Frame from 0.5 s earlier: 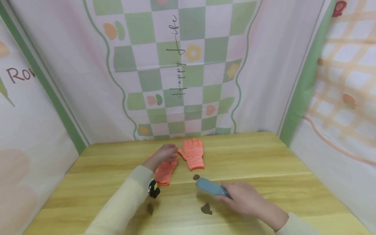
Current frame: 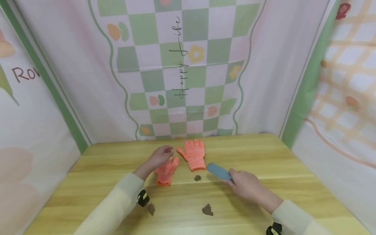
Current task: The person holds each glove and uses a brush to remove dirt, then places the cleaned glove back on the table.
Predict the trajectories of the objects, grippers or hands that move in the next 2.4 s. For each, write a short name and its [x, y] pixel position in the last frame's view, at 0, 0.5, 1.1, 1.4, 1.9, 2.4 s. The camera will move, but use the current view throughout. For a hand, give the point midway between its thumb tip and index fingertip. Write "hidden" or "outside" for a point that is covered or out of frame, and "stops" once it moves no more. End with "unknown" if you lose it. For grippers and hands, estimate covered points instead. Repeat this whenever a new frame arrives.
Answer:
blue scrub brush: [221, 173] [223, 166] stops
left hand: [181, 150] [173, 155] [169, 159] [169, 162] [169, 164] [168, 166]
right hand: [234, 181] [235, 174] [234, 174] [232, 173] [234, 174] [236, 174]

